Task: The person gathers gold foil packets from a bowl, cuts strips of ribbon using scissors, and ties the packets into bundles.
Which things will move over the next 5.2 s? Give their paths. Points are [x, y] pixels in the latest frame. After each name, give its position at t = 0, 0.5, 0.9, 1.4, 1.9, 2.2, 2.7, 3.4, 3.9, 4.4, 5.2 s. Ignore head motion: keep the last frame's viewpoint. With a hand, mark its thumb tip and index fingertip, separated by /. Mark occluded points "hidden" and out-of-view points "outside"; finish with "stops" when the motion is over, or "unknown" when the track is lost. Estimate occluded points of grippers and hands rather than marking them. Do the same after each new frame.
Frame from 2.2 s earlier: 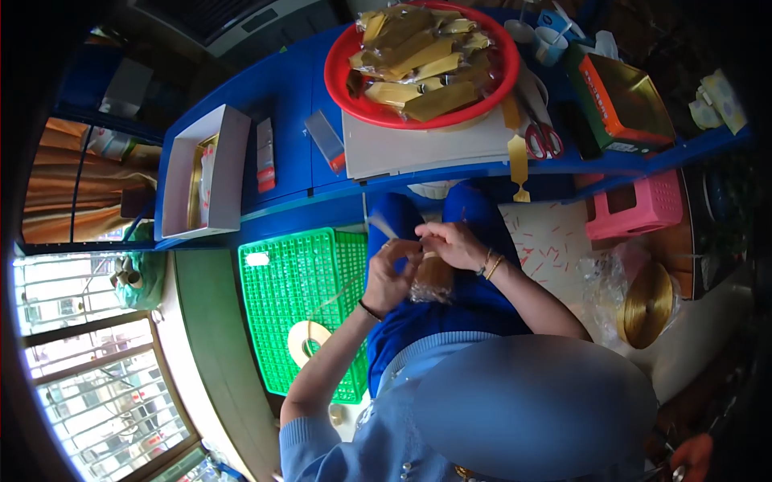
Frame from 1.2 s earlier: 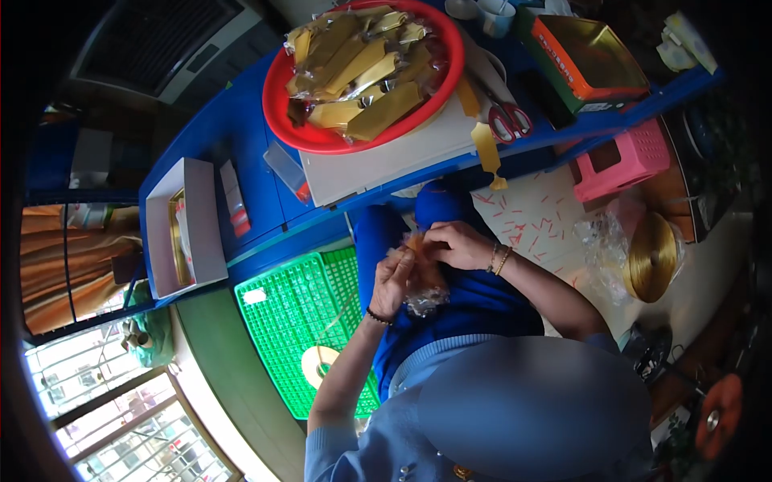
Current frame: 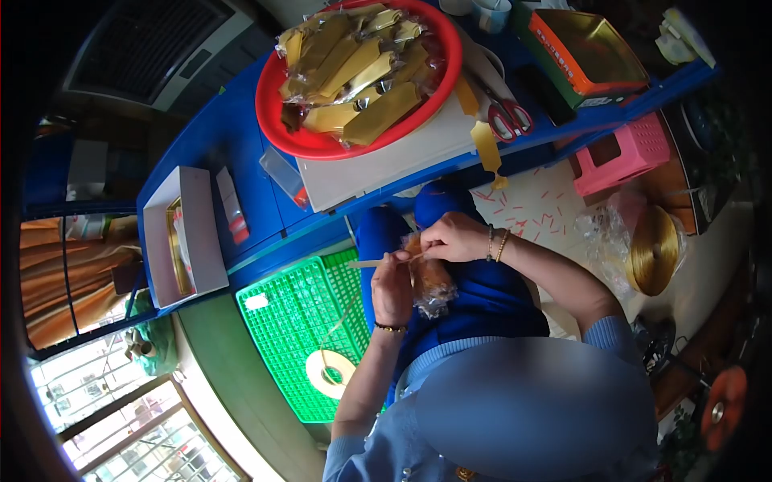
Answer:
bundle of gold foil packets: [428, 277] [428, 271] [418, 282] [393, 329] [383, 333] [387, 336] [372, 338] [373, 339] [373, 353] [368, 344] [369, 351]
pale gold ribbon strip: [388, 261] [417, 262] [387, 277] [379, 304] [367, 331] [370, 332] [348, 339] [339, 322] [364, 304] [352, 341] [366, 342]
left hand: [385, 257]/[405, 256] [392, 264]/[401, 273] [377, 269]/[388, 278] [339, 283]/[353, 304] [334, 299]/[341, 321] [335, 297]/[341, 317] [348, 344]/[336, 331] [356, 333]/[359, 335] [363, 335]/[367, 333] [356, 338]/[367, 342] [359, 337]/[349, 332]
right hand: [428, 254]/[431, 249] [445, 254]/[450, 250] [430, 245]/[433, 262] [392, 296]/[399, 311] [373, 347]/[388, 343] [383, 342]/[396, 343] [369, 335]/[382, 343] [362, 334]/[376, 340] [362, 364]/[364, 351] [381, 349]/[392, 342] [364, 334]/[370, 334]

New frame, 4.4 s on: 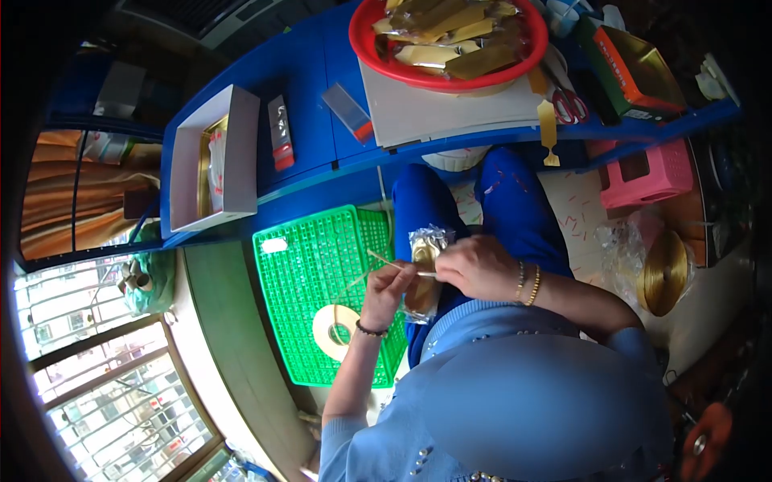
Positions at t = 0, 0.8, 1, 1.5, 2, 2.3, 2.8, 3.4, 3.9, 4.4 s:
bundle of gold foil packets: [425, 275] [420, 285] [419, 285] [422, 285] [423, 281] [423, 280] [429, 276] [439, 281] [326, 332] hidden
pale gold ribbon strip: [408, 269] [419, 275] [415, 274] [405, 271] [408, 266] [412, 273] [424, 291] hidden hidden hidden
left hand: [410, 268]/[420, 275] [411, 269]/[403, 261] [406, 267]/[399, 260] [401, 262]/[401, 259] [404, 261]/[399, 266] [402, 283]/[400, 285] [436, 291]/[427, 281] [442, 309]/[420, 264] [339, 326]/[340, 324] [295, 302]/[298, 301]
right hand: [440, 279]/[452, 274] [418, 266]/[425, 266] [416, 265]/[421, 263] [417, 266]/[420, 261] [418, 258]/[418, 258] [423, 249]/[425, 249] [447, 274]/[433, 235] [452, 296]/[431, 261] [487, 182]/[488, 162] [508, 43]/[518, 28]

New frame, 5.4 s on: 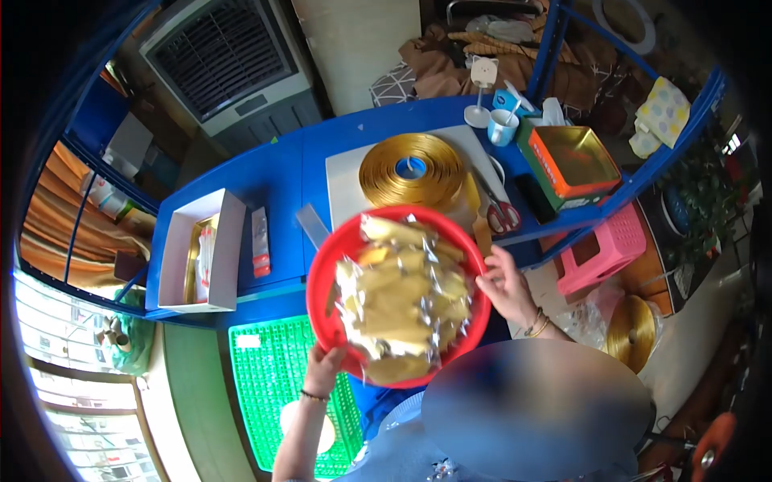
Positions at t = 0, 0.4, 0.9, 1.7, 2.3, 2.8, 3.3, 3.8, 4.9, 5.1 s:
red plastic bowl of packets: [399, 296] [414, 307] stops
stack of gold foil packets: hidden hidden hidden [395, 344] [391, 341] [346, 370] [390, 416] [394, 398] [384, 396] [385, 396]
left hand: [343, 346]/[347, 338] [360, 348]/[361, 339] [355, 346]/[344, 330] [389, 372]/[398, 359] [386, 356]/[387, 340] [336, 381]/[336, 373] [373, 413]/[377, 407] [383, 414]/[384, 396] [380, 412]/[378, 403] [381, 411]/[379, 401]
right hand: [478, 280]/[494, 247] [464, 304]/[464, 299] [419, 323]/[418, 310] [420, 328]/[430, 325] [400, 316]/[401, 309] [420, 365]/[420, 355] [417, 386]/[418, 380] [416, 374]/[415, 365] [403, 346]/[403, 328] [402, 355]/[403, 340]

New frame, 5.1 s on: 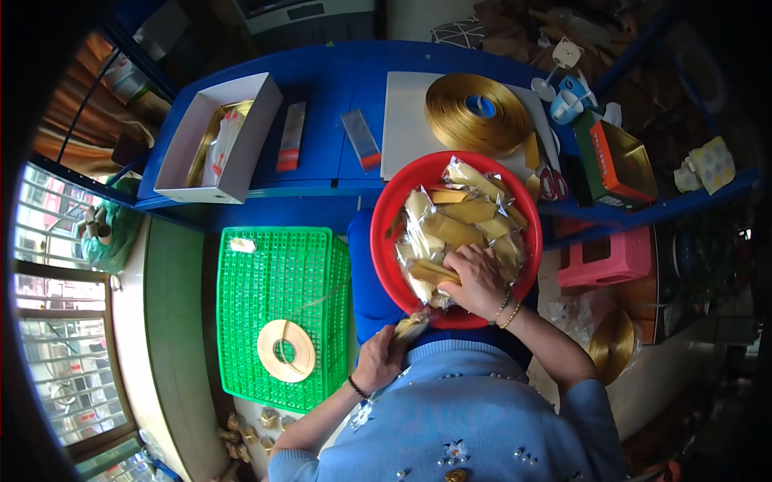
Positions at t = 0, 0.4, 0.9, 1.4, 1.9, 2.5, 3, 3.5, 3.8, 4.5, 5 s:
stack of gold foil packets: [409, 328] [414, 335] [394, 357] [391, 345] [389, 347] [400, 334] stops
handful of gold foil packets: hidden hidden hidden hidden hidden [452, 193] [461, 179] [465, 163] [445, 192] [428, 217] [473, 196]
left hand: [400, 345]/[401, 333] [400, 345]/[404, 337] [387, 365]/[367, 338] [387, 359]/[370, 328] [391, 353]/[375, 335] [388, 354]/[380, 335] [391, 360]/[381, 342] [391, 357]/[381, 336] stops
right hand: [445, 284]/[452, 268] [450, 258]/[456, 235] [380, 342]/[375, 337] [380, 338]/[375, 308] [389, 343]/[381, 330] [459, 210]/[465, 199] [472, 196]/[478, 192] [482, 165]/[481, 153] [453, 193]/[458, 182] [430, 216]/[427, 213] [481, 206]/[480, 191]

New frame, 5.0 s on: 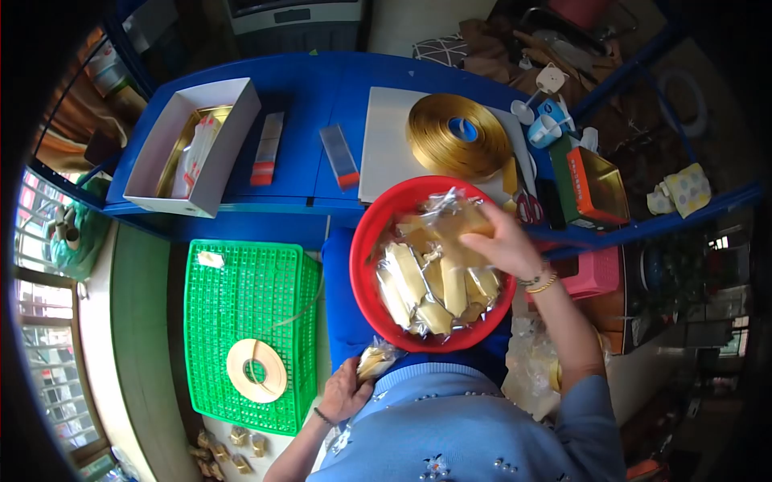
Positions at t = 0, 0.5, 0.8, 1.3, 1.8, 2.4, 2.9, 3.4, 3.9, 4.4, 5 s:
stack of gold foil packets: [376, 360] [387, 378] [370, 402] [367, 386] [366, 385] [370, 354] [371, 355] [367, 355] stops
handful of gold foil packets: [458, 227] [363, 303] [346, 383] hidden hidden hidden hidden hidden hidden hidden hidden
handful of gold foil packets: hidden hidden hidden hidden hidden [408, 279] [434, 307] [425, 297] [403, 289] [419, 316] [439, 285]
left hand: [370, 383]/[358, 360] [368, 399]/[369, 375] [367, 415]/[326, 381] [364, 401]/[347, 382] [375, 404]/[357, 376] [368, 380]/[346, 355] [370, 378]/[349, 358] [369, 377]/[347, 358] stops
right hand: [466, 238]/[465, 222] [385, 315]/[384, 298] [363, 382]/[354, 374] [352, 375]/[352, 350] [366, 373]/[367, 368] [402, 281]/[420, 271] [439, 312]/[450, 307] [425, 307]/[441, 308] [404, 304]/[409, 282] [423, 328]/[429, 311] [443, 299]/[454, 282]

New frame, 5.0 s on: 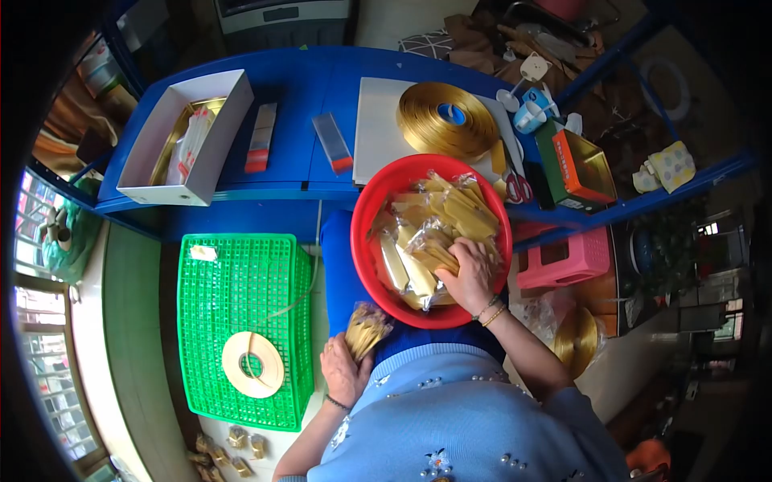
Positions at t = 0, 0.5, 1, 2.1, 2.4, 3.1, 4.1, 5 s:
stack of gold foil packets: [364, 331] [371, 339] [372, 348] [362, 347] [359, 349] [366, 332] stops
handful of gold foil packets: [437, 255] [407, 257] [339, 337] hidden hidden hidden hidden hidden
right hand: [442, 270]/[451, 251] [417, 274]/[423, 255] [349, 336]/[337, 330] [324, 330]/[330, 310] [326, 328]/[330, 289] [477, 220]/[485, 210] [453, 198]/[465, 185] [485, 246]/[495, 245]

